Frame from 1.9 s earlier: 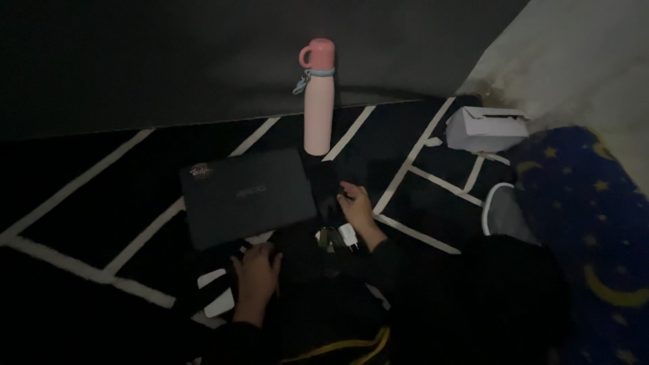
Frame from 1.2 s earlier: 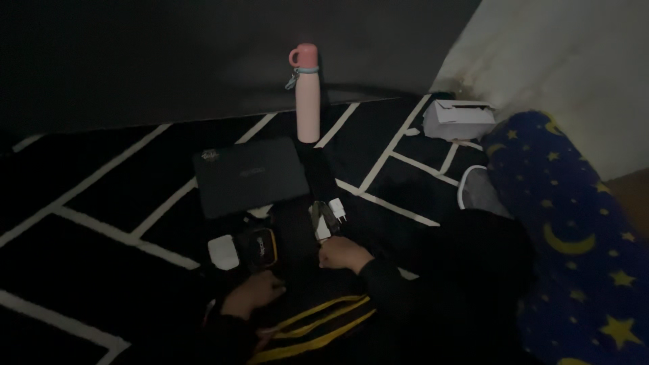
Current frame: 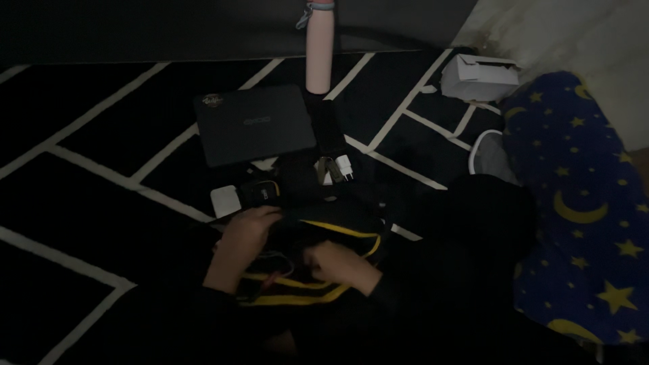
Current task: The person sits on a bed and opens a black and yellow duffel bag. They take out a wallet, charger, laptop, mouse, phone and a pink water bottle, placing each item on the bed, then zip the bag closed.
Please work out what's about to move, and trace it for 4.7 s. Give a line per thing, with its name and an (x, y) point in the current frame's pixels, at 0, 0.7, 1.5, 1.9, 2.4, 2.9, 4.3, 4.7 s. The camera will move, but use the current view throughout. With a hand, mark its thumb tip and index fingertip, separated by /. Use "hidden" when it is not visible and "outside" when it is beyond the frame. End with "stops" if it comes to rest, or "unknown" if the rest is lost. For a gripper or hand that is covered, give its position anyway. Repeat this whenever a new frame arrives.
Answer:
coiled white cable: (276, 264) (286, 245) (279, 180) (273, 128) (283, 106) (277, 128) (263, 66) (269, 56)
left hand: (263, 226)/(276, 215) (280, 233)/(285, 227) (262, 167)/(266, 164) (252, 141)/(262, 144) (264, 146)/(274, 151) (260, 139)/(255, 132) (253, 84)/(246, 80) (256, 77)/(255, 74)
right hand: (316, 275)/(307, 265) (274, 244)/(273, 245) (293, 172)/(292, 170) (294, 120)/(292, 121) (307, 110)/(302, 111) (299, 131)/(291, 136) (282, 81)/(282, 77) (282, 70)/(285, 69)

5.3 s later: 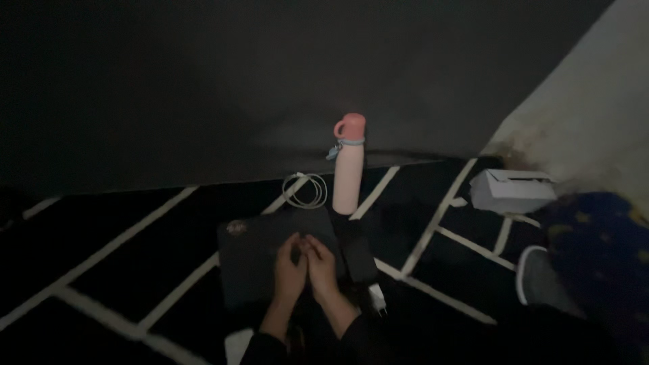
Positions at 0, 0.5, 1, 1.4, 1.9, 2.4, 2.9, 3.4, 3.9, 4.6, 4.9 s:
black laptop charger with bundled cord: hidden hidden hidden hidden outside outside (339, 364) (283, 337) (215, 297) (186, 244) (188, 247)
left hand: (305, 251)/(296, 234) outside outside outside outside outside outside outside/(285, 341) (214, 318)/(203, 311) (177, 253)/(167, 250) (180, 253)/(173, 246)
right hand: (309, 243)/(307, 234) (334, 359)/(322, 345) outside outside outside outside outside/(361, 357) outside/(310, 348) (228, 332)/(236, 298) (191, 272)/(198, 241) (198, 277)/(206, 244)

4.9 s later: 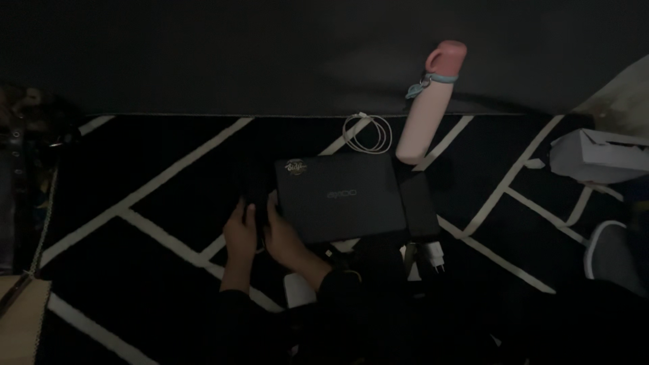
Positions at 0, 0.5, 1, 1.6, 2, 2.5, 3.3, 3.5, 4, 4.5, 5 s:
black and yellow duffel bag: (375, 353) (375, 353) (375, 353) (383, 357) (382, 345) (386, 360) (385, 361) outside (390, 357) (389, 359) outside
black laptop charger with bundled cord: (256, 198) (259, 213) (262, 243) stops
left hand: (251, 204)/(243, 196) (284, 217)/(276, 193) (377, 320)/(348, 278) outside outside/(363, 320) outside/(368, 356) outside (382, 345)/(365, 341) (381, 338)/(370, 344) (362, 362)/(356, 333) outside/(376, 343)
right hand: (269, 228)/(275, 196) (287, 232)/(283, 236) (362, 306)/(350, 295) outside/(408, 364) (420, 358)/(402, 311) (424, 344)/(411, 316) (408, 331)/(395, 316) (399, 347)/(388, 337) (371, 358)/(367, 339) (377, 344)/(371, 334) outside/(383, 355)

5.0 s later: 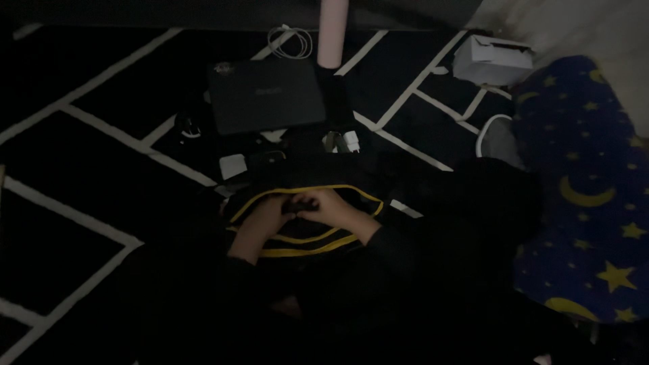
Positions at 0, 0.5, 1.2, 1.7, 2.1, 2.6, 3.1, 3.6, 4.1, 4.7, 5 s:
black and yellow duffel bag: (306, 221) (304, 215) (304, 215) (304, 215) (304, 215) (309, 206) (303, 207) (300, 196) (300, 202) stops
black computer mouse: (300, 206) (300, 173) (295, 98) (293, 84) (289, 78) stops
black glasses case: hidden hidden hidden hidden hidden hidden hidden (312, 193) (296, 123) (273, 130) (270, 133)
left hand: (292, 212)/(291, 200) (290, 168)/(280, 169) (284, 127)/(284, 119) (280, 132)/(271, 116) (278, 130)/(274, 119) (311, 183)/(302, 154) (299, 173)/(301, 164) (297, 166)/(299, 159) (247, 119)/(264, 120) (263, 131)/(280, 120) (255, 137)/(275, 128)
right hand: (299, 213)/(292, 200) (294, 202)/(310, 154) (285, 119)/(308, 94) (284, 105)/(306, 86) (277, 99)/(302, 75) (315, 203)/(311, 203) (318, 191)/(316, 191) (315, 203)/(310, 183) (313, 140)/(319, 113) (279, 148)/(288, 119) (286, 138)/(288, 122)

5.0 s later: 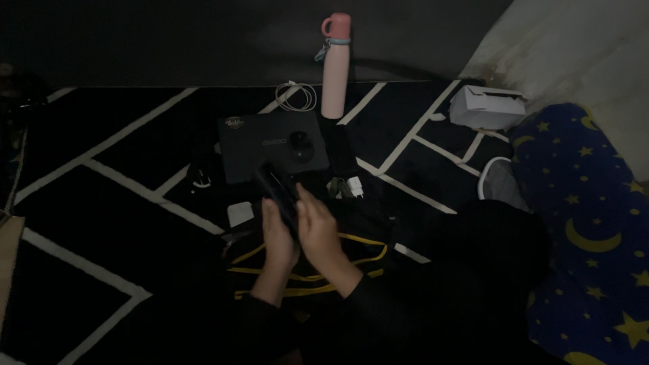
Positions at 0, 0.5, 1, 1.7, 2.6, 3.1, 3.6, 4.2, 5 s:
round eyeglasses: hidden (279, 200) (286, 200) (286, 190) (328, 186) (295, 186) (291, 189) (288, 198) hidden
left hand: (267, 198)/(285, 187) (255, 199)/(280, 194) (256, 200)/(275, 189) (271, 194)/(280, 187) (266, 195)/(281, 192) (270, 191)/(281, 190) (270, 191)/(280, 189) (267, 192)/(274, 191) (268, 191)/(272, 181)
right hand: (297, 201)/(298, 184) (321, 186)/(318, 206) (310, 195)/(315, 184) (291, 203)/(296, 203) (332, 189)/(327, 192) (299, 197)/(299, 199) (293, 197)/(295, 199) (323, 180)/(329, 170) (277, 210)/(287, 183)

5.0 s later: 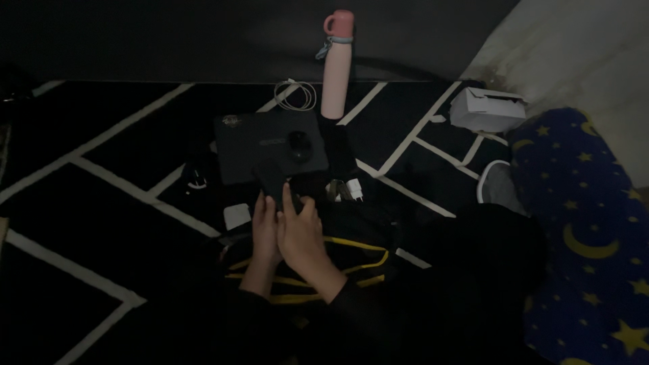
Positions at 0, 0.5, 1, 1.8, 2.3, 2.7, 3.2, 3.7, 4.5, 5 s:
black and yellow duffel bag: (309, 269) (309, 269) (309, 269) (304, 273) (321, 261) (318, 268) (310, 258) (306, 258) (310, 255) (305, 249)
black glasses case: (277, 188) (272, 188) (259, 145) stops
left hand: (268, 194)/(271, 184) (260, 197)/(275, 188) (260, 179)/(252, 181) (280, 248)/(281, 228) (301, 209)/(312, 192) (284, 227)/(296, 208) (253, 237)/(241, 226) (234, 287)/(225, 237) (224, 262)/(226, 256) (212, 261)/(212, 256)
right hand: (277, 214)/(287, 186) (273, 216)/(284, 188) (258, 164)/(262, 140) (266, 172)/(263, 162) (320, 309)/(319, 299) (366, 308)/(350, 314) (361, 273)/(340, 247) (230, 267)/(235, 247) (271, 239)/(275, 240) (384, 223)/(389, 226)

